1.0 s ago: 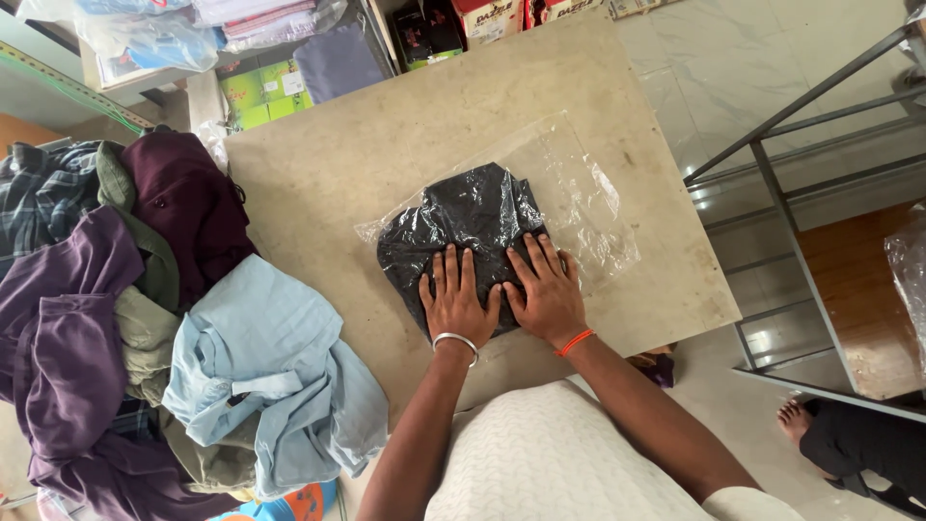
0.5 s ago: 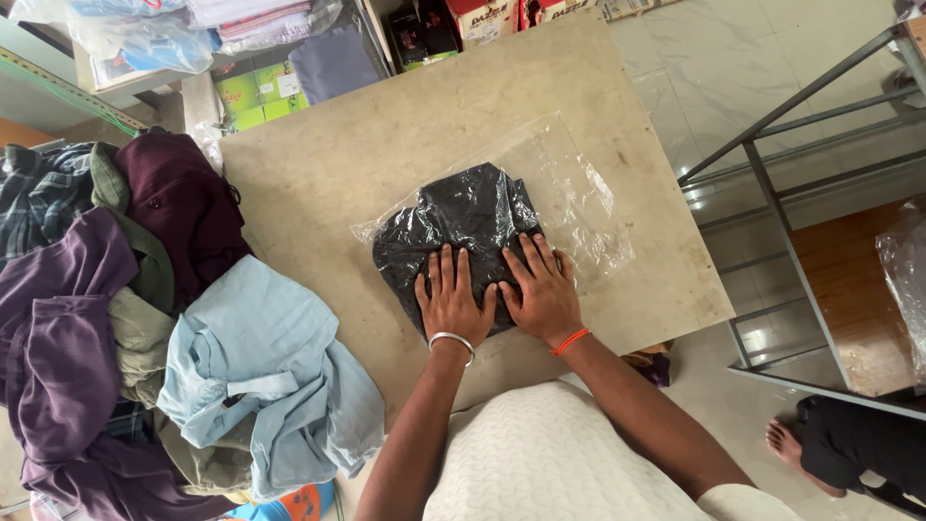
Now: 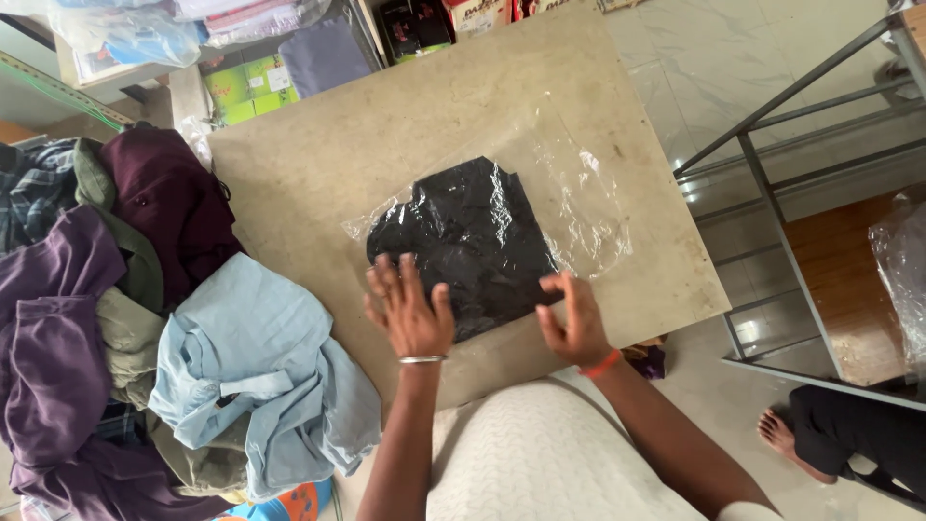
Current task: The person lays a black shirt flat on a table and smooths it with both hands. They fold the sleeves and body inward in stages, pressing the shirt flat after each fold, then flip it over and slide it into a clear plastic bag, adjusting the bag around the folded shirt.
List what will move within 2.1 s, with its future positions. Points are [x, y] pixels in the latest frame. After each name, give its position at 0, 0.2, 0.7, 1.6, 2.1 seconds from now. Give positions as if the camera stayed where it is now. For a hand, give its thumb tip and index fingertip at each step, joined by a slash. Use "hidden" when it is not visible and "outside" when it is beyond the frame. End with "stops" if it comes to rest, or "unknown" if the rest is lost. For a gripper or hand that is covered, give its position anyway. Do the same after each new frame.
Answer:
folded black shirt in clear plastic bag: [466, 246] [466, 246] [466, 246] [502, 264] [504, 271]
left hand: [441, 280]/[404, 254] [406, 288]/[367, 273] [410, 287]/[373, 268] [428, 280]/[399, 248] [438, 286]/[420, 250]
right hand: [545, 303]/[561, 270] [608, 350]/[599, 350] [601, 390]/[594, 392] [637, 363]/[626, 366] [596, 293]/[618, 284]

